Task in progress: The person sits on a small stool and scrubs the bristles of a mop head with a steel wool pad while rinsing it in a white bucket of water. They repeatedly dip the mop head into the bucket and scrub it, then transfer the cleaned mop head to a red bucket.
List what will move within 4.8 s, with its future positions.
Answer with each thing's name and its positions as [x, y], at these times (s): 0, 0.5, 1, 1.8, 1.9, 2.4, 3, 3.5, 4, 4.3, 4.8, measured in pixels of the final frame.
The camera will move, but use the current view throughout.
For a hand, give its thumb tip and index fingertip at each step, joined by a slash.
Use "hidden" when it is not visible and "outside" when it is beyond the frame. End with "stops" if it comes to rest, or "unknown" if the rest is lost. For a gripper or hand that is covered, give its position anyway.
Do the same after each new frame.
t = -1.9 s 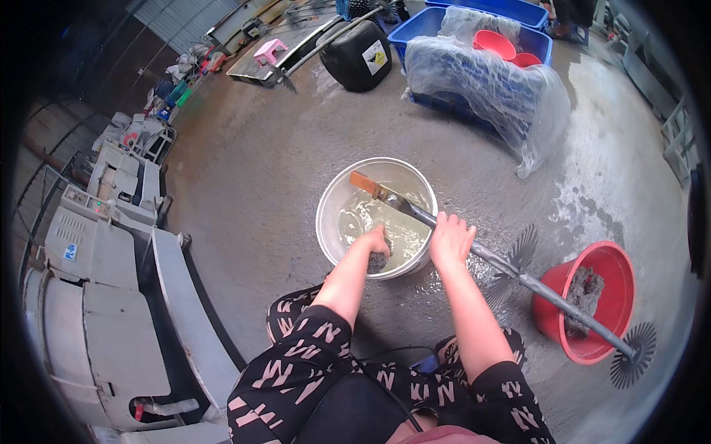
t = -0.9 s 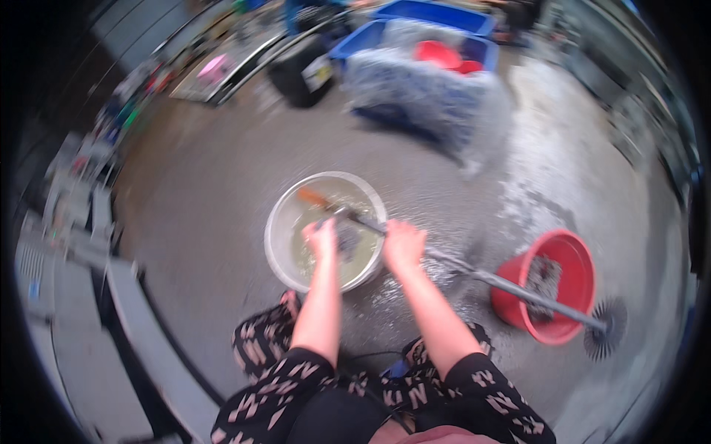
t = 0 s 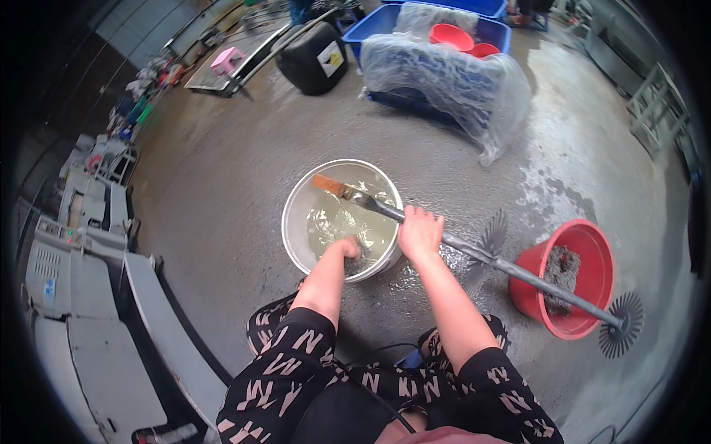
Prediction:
steel wool pad: [353, 260] [333, 184] [356, 188] [354, 185] [350, 178] [352, 182] [352, 180] [353, 180] [352, 180] [342, 176] [350, 176]
left hand: [359, 261]/[357, 244] [334, 197]/[335, 172] [349, 193]/[361, 181] [348, 193]/[361, 179] [349, 187]/[356, 170] [351, 187]/[356, 169] [352, 190]/[356, 170] [353, 191]/[358, 172] [353, 191]/[358, 171] stops

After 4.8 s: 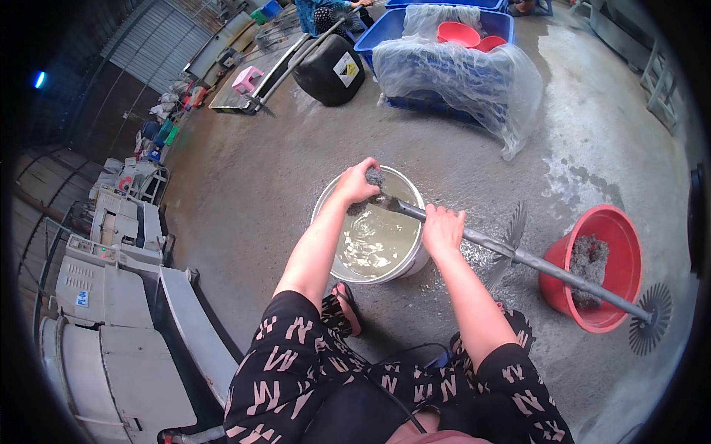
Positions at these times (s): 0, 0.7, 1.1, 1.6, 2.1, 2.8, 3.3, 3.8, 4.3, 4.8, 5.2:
steel wool pad: [372, 180] [378, 182] [379, 183] [354, 186] [372, 261] [397, 227] [393, 226] [393, 224] [383, 248] [389, 259] hidden
left hand: [378, 192]/[377, 171] [380, 195]/[382, 175] [379, 195]/[383, 175] [364, 191]/[354, 174] [383, 254]/[377, 239] [387, 205]/[371, 206] [385, 205]/[370, 205] [385, 205]/[367, 204] [388, 243]/[375, 230] [425, 355]/[424, 355] [406, 358]/[410, 363]
right hand: [432, 216]/[432, 215] [432, 215]/[432, 214] [432, 215]/[433, 214] [433, 215]/[434, 215] [432, 217]/[433, 216] [437, 218]/[436, 215] [435, 217]/[434, 217] [436, 215]/[435, 214] [433, 220]/[433, 213] [433, 220]/[434, 215] [433, 230]/[438, 223]

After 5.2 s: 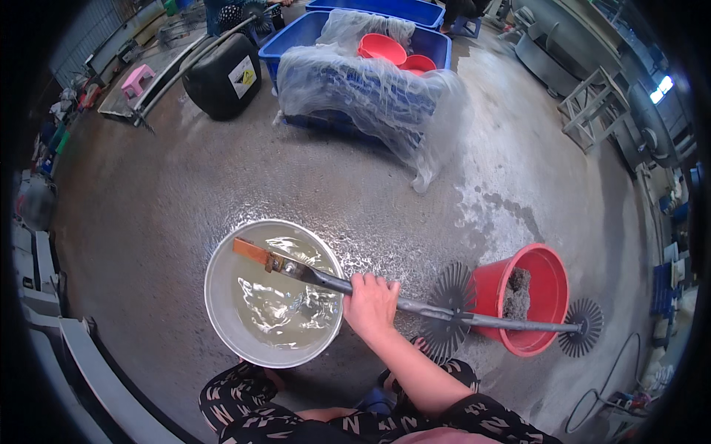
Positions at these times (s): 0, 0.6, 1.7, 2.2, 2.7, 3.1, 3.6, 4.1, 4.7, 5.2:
long metal rod with bristle discs: [428, 311] [424, 299] [417, 299] [425, 306] [422, 302] stops
steel wool pad: hidden hidden hidden hidden hidden [296, 316] [268, 315] [282, 255] [273, 256] [263, 252]
small blue stool: [375, 402] [342, 402] [329, 407] stops
left hand: [343, 412]/[348, 414] [328, 411]/[333, 412] [303, 298]/[298, 273] [314, 315]/[307, 299] [306, 313]/[300, 305] [314, 325]/[300, 310] [289, 306]/[275, 297] [295, 265]/[290, 245] [279, 255]/[278, 244] [273, 246]/[269, 237]
right hand: [351, 296]/[356, 286] [355, 277]/[355, 269] [349, 284]/[349, 270] [356, 287]/[355, 280] [354, 283]/[355, 273] [354, 281]/[354, 271] [353, 280]/[353, 271] [354, 278]/[353, 272] [348, 279]/[346, 272] [348, 279]/[346, 272]

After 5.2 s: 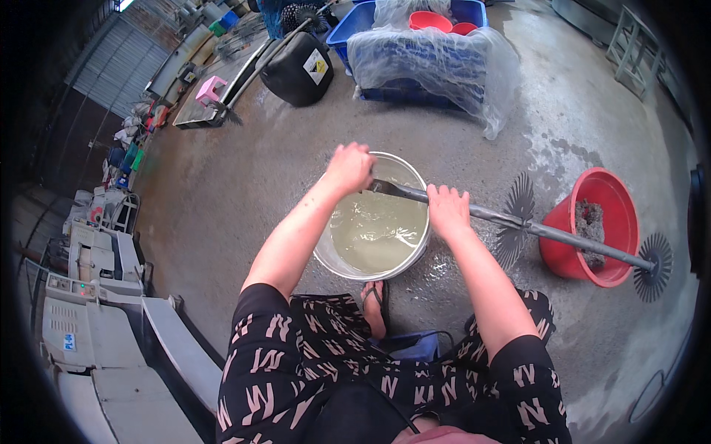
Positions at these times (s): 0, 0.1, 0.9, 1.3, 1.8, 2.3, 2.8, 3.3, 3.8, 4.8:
steel wool pad: [361, 178] [357, 153] [358, 157] [372, 181] [368, 179] [352, 237] [383, 227] [403, 209] [385, 240] [352, 196]
left hand: [369, 172]/[366, 164] [369, 169]/[366, 157] [368, 166]/[368, 149] [370, 181]/[378, 173] [367, 184]/[372, 173] [371, 234]/[367, 219] [388, 212]/[385, 208] [388, 187]/[387, 190] [380, 223]/[374, 220] [358, 193]/[353, 185]

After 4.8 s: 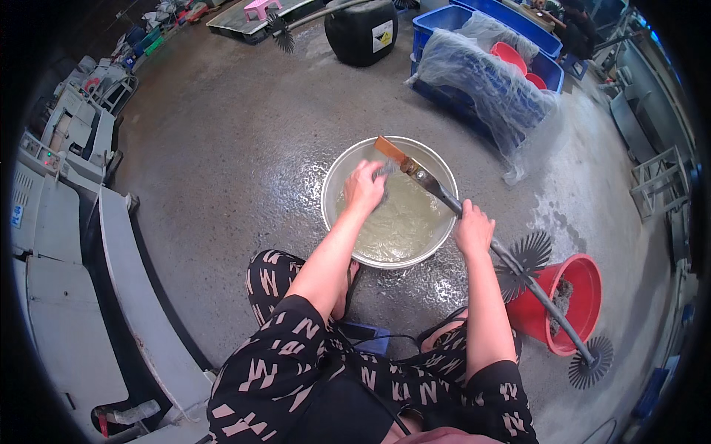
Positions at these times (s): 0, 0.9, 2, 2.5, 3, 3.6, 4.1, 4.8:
steel wool pad: [380, 174] [374, 222] [370, 223] [398, 198] [387, 210] [378, 209] [391, 186] [402, 185]
left hand: [388, 174]/[386, 164] [379, 211]/[377, 203] [377, 226]/[373, 200] [401, 172]/[397, 165] [393, 176]/[390, 168] [380, 200]/[382, 193] [397, 168]/[396, 162] [408, 182]/[410, 177]

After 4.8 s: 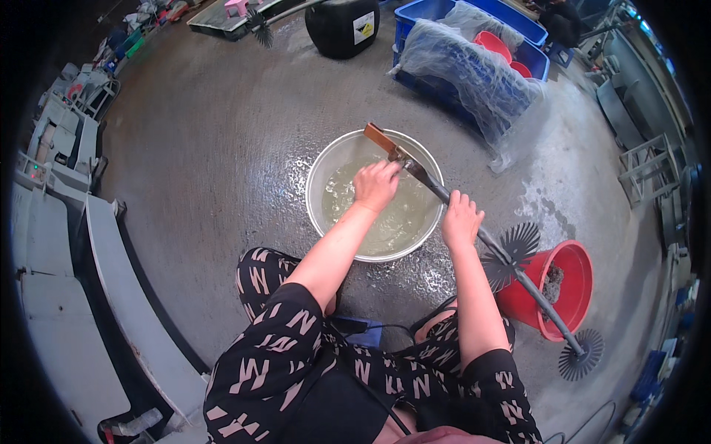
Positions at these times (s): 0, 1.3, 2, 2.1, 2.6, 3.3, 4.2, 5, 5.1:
steel wool pad: [389, 178] [396, 186] [376, 201] [362, 217] [401, 193] [420, 197] [371, 230] [436, 193] [431, 193]
left hand: [395, 174]/[397, 170] [400, 165]/[401, 159] [388, 181]/[388, 176] [372, 199]/[373, 195] [406, 185]/[405, 179] [438, 180]/[439, 174] [372, 235]/[381, 218] [455, 205]/[466, 194] [449, 208]/[463, 188]
right hand: [453, 204]/[454, 202] [452, 201]/[452, 199] [450, 203]/[451, 200] [448, 204]/[450, 199] [447, 203]/[448, 198] [455, 210]/[461, 187] [511, 277]/[517, 274] stops

